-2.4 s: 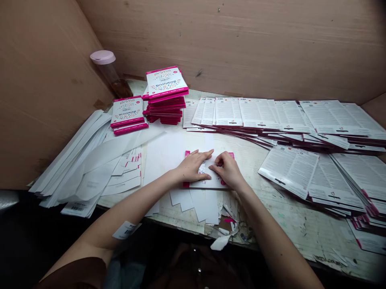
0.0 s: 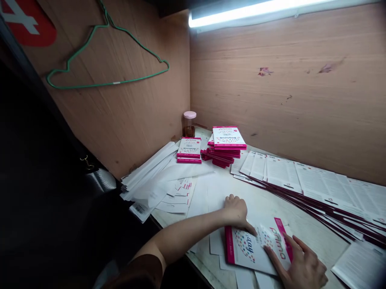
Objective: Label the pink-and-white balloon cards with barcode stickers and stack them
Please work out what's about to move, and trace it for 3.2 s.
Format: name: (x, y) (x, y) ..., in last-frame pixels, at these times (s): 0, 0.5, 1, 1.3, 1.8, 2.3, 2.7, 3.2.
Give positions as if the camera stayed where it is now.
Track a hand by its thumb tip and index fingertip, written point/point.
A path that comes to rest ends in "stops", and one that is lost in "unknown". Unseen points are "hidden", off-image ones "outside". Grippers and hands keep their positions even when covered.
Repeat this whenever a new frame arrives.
bundle of pink-and-white cards: (259, 245) (191, 136) (182, 145) stops
white paper band: (261, 243) (191, 136) (186, 146) (186, 146) hidden hidden hidden hidden
barcode sticker: (258, 235) (189, 134) hidden hidden hidden hidden hidden hidden
long strip of barcode labels: (158, 189) (158, 189) (158, 189) (159, 184) (176, 178) (180, 172) (179, 171) hidden
barcode sticker: hidden hidden hidden hidden hidden hidden (185, 167) (177, 186)
left hand: (260, 238)/(245, 210) (185, 133)/(182, 135) (154, 184)/(148, 184) (154, 187)/(153, 186) (166, 193)/(167, 173) (181, 159)/(182, 158) (185, 156)/(187, 153) unknown

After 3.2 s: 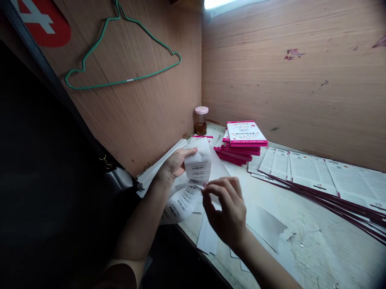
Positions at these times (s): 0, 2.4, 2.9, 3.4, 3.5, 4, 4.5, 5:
long strip of barcode labels: hidden (201, 171) (200, 172) (203, 161) (203, 161) (201, 167) (200, 170) (203, 167)
barcode sticker: (198, 186) (182, 147) stops
barcode sticker: hidden (205, 163) (206, 161) (186, 171) stops
barcode sticker: hidden hidden hidden hidden hidden (206, 155) (207, 155) (176, 185)
right hand: (204, 187)/(202, 191) (212, 164)/(209, 162) (212, 161)/(208, 161) (184, 173)/(196, 179) (182, 174)/(192, 172) (211, 154)/(212, 148) (213, 155)/(209, 156) (176, 188)/(184, 189)

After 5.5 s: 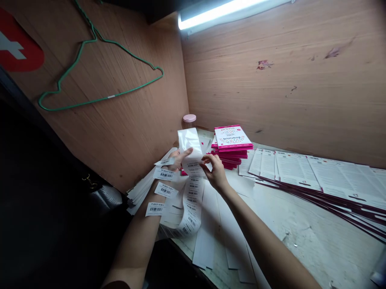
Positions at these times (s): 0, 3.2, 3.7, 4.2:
barcode sticker: (194, 165) (138, 266) stops
right hand: (201, 163)/(201, 160) (199, 164)/(198, 167) (152, 251)/(163, 251) (264, 265)/(257, 248)

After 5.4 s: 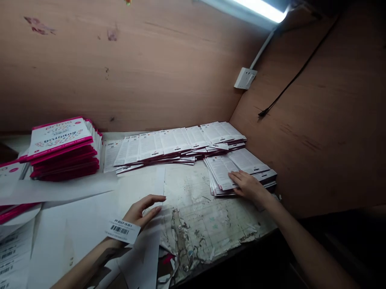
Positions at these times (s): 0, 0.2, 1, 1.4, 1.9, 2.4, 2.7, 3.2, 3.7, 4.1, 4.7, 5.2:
bundle of pink-and-white cards: (224, 171) (222, 172) (229, 177) (206, 213) (210, 214) (210, 213) (210, 222) (150, 218) (155, 218) (153, 217) (155, 214) (155, 214)
white paper band: hidden hidden hidden hidden hidden hidden hidden (150, 269) (156, 196) (144, 244) (156, 227) (159, 207)
left hand: (160, 207)/(165, 200) (163, 208)/(167, 201) (174, 212)/(166, 182) (181, 211)/(180, 206) (180, 210)/(181, 204) (181, 214)/(180, 187) (186, 216)/(186, 209) (138, 221)/(132, 194) (142, 248)/(150, 209) (143, 244)/(152, 199) (143, 244)/(159, 206) (149, 233)/(158, 196)
right hand: (236, 186)/(228, 175) (234, 186)/(226, 176) (243, 194)/(240, 187) (226, 208)/(226, 185) (230, 200)/(227, 184) (252, 238)/(235, 209) (222, 228)/(225, 222) (169, 206)/(178, 198) (159, 174)/(161, 168) (151, 209)/(146, 211) (154, 236)/(151, 241) (159, 210)/(161, 213)

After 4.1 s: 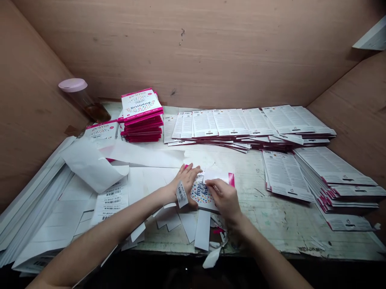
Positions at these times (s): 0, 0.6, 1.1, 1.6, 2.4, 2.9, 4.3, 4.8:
barcode sticker: (182, 194) (182, 194) (182, 194) (195, 200) hidden hidden (247, 186) (247, 186)
bundle of pink-and-white cards: (210, 191) (209, 188) (209, 188) (209, 189) (208, 189) (204, 191) (251, 194) (251, 194)
white paper band: (204, 210) (210, 199) (211, 183) (211, 184) (212, 185) (207, 185) (252, 188) (252, 188)
left hand: (197, 209)/(204, 174) (196, 208)/(209, 182) (202, 202)/(210, 173) unknown
right hand: (210, 183)/(205, 184) (214, 207)/(211, 211) (211, 185)/(213, 189) (195, 198)/(192, 201) (211, 177)/(220, 167) (207, 207)/(205, 191) (290, 196)/(280, 174) (262, 186)/(259, 166)

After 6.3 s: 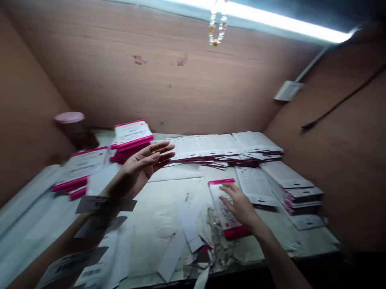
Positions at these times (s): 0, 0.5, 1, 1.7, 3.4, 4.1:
bundle of pink-and-white cards: (286, 175) (286, 175) (285, 173) (286, 173) (267, 209) (269, 218)
left hand: (157, 154)/(166, 144) (211, 201)/(213, 195) (233, 190)/(233, 182) (238, 199)/(239, 192) (239, 200)/(238, 202) (243, 207)/(241, 205)
right hand: (222, 194)/(219, 187) (283, 190)/(289, 180) (286, 186)/(287, 180) (307, 187)/(302, 188) (274, 197)/(264, 189) (276, 226)/(280, 221)

